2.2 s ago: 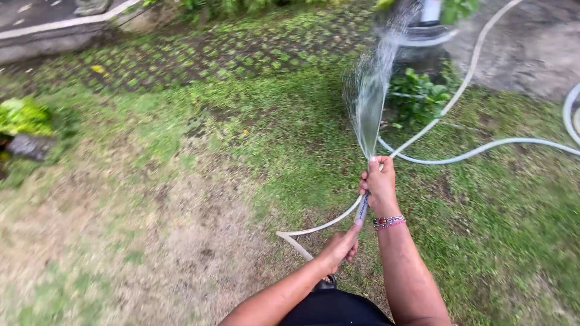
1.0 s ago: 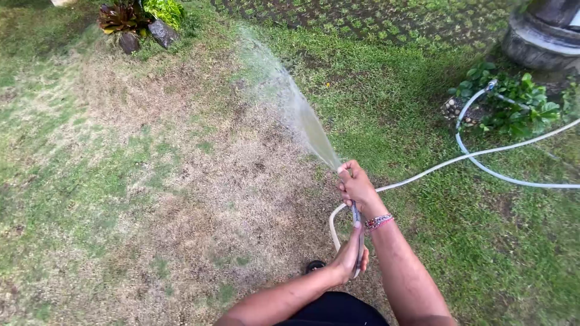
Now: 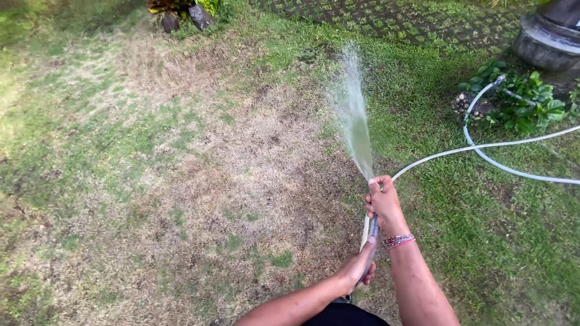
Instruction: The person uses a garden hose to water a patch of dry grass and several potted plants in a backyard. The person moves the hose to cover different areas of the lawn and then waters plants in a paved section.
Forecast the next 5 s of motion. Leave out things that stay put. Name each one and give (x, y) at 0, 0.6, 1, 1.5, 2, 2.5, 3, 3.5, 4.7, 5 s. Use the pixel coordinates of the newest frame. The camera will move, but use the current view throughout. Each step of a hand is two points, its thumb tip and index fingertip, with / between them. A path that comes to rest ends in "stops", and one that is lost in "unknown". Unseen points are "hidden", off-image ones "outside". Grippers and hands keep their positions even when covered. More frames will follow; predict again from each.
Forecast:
white garden hose: (372, 231) (295, 284) (293, 285) (289, 261) (293, 239) (301, 239) (305, 246) (307, 246) (298, 230) (298, 225)
left hand: (372, 238)/(372, 270) (292, 291)/(304, 322) (293, 290)/(308, 322) (288, 266)/(309, 299) (293, 244)/(319, 265) (299, 243)/(323, 263) (304, 248)/(327, 268) (303, 248)/(326, 274) (298, 235)/(326, 252) (298, 228)/(323, 244)
right hand: (371, 183)/(372, 184) (284, 238)/(283, 237) (277, 238)/(279, 239) (267, 216)/(267, 214) (261, 203)/(261, 201) (273, 195)/(273, 195) (279, 198)/(283, 198) (284, 195)/(286, 196) (262, 198)/(263, 196) (265, 191)/(265, 188)

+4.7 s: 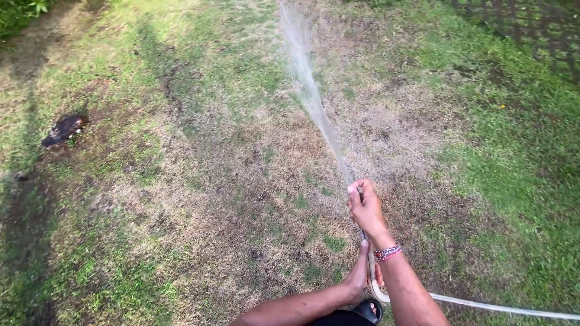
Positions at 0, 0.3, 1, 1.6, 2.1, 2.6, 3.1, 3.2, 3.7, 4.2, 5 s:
white garden hose: (366, 240) (369, 235) (414, 236) (438, 192) (424, 138) (434, 123) (462, 117) (466, 119) (486, 118) (491, 120) (483, 129)
left hand: (362, 243)/(380, 275) (365, 237)/(382, 267) (408, 240)/(418, 277) (426, 175)/(440, 191) (420, 124)/(429, 140) (427, 116)/(436, 129) (454, 115)/(461, 129) (456, 119)/(465, 131) (481, 119)/(484, 136) (486, 122)/(490, 137) (478, 131)/(483, 145)
right hand: (349, 191)/(351, 190) (355, 187)/(357, 184) (413, 183)/(417, 185) (438, 135)/(439, 132) (416, 100)/(409, 108) (422, 93)/(424, 97) (457, 81)/(456, 90) (467, 81)/(463, 90) (493, 83)/(493, 91) (498, 87)/(495, 95) (488, 97)/(485, 104)

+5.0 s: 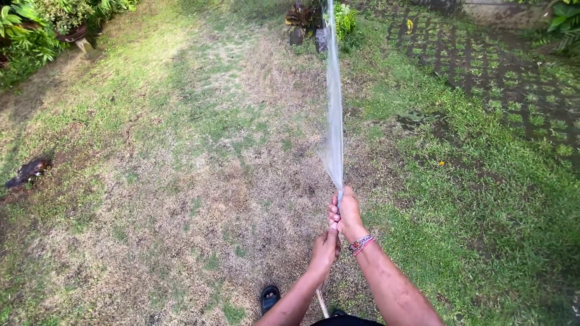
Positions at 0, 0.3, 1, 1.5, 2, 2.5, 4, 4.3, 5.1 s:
white garden hose: (337, 226) (338, 227) (339, 229) (340, 230) (341, 232) (341, 231) (340, 231) (335, 228) (325, 218)
right hand: (344, 189)/(335, 200) (345, 189)/(336, 201) (345, 193)/(337, 204) (347, 194)/(338, 206) (348, 196)/(339, 208) (350, 195)/(340, 207) (345, 198)/(337, 208) (339, 195)/(332, 207) (320, 187)/(317, 199)

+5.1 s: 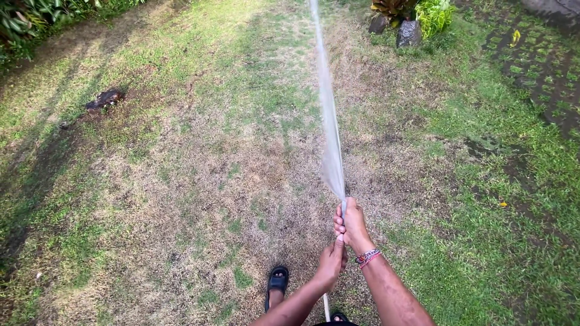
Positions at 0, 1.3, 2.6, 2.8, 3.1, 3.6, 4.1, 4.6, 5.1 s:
white garden hose: (343, 233) (353, 242) (351, 241) (343, 238) (339, 229) (343, 228) (351, 223) (353, 225) (353, 228)
left hand: (340, 238)/(345, 255) (350, 247)/(351, 265) (349, 243)/(353, 263) (341, 233)/(347, 250) (336, 217)/(343, 237) (344, 224)/(347, 241) (351, 223)/(355, 242) (353, 227)/(357, 245) (352, 228)/(355, 249)
right hand: (346, 200)/(339, 212) (367, 209)/(352, 220) (361, 210)/(350, 218) (350, 199)/(344, 200) (337, 192)/(335, 184) (344, 193)/(343, 188) (354, 192)/(353, 187) (357, 196)/(355, 190) (357, 198)/(355, 193)

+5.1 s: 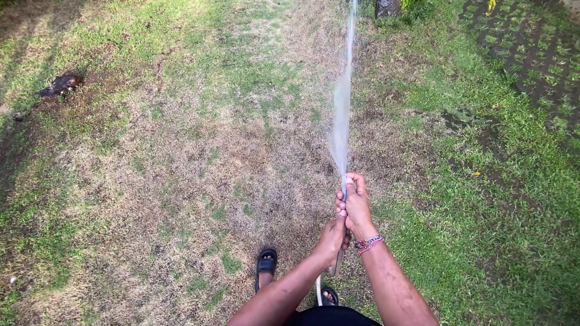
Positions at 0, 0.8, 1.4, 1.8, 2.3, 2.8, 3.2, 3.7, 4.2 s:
white garden hose: (344, 212) (341, 215) (337, 223) (325, 243) (307, 312) outside outside outside outside
left hand: (344, 212)/(347, 232) (341, 217)/(347, 235) (335, 223)/(341, 240) (323, 240)/(330, 259) (304, 309)/outside outside outside outside outside
right hand: (347, 182)/(345, 178) (337, 185)/(335, 180) (331, 190)/(331, 189) (316, 208)/(318, 207) (295, 269)/(297, 268) outside outside outside outside

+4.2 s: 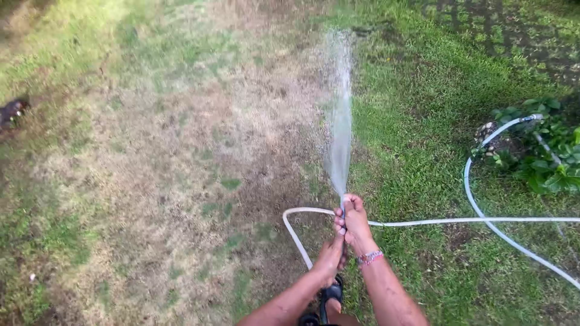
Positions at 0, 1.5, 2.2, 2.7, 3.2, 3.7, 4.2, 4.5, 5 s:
white garden hose: (343, 228) outside outside outside outside outside (490, 303) (531, 235) (530, 177)
left hand: (343, 229)/(345, 251) outside outside outside outside outside (491, 302)/outside (526, 237)/(514, 255) (537, 182)/(521, 202)
right hand: (345, 200)/(345, 199) outside outside outside outside outside (513, 272)/(518, 278) (559, 203)/(565, 201) (546, 151)/(533, 157)

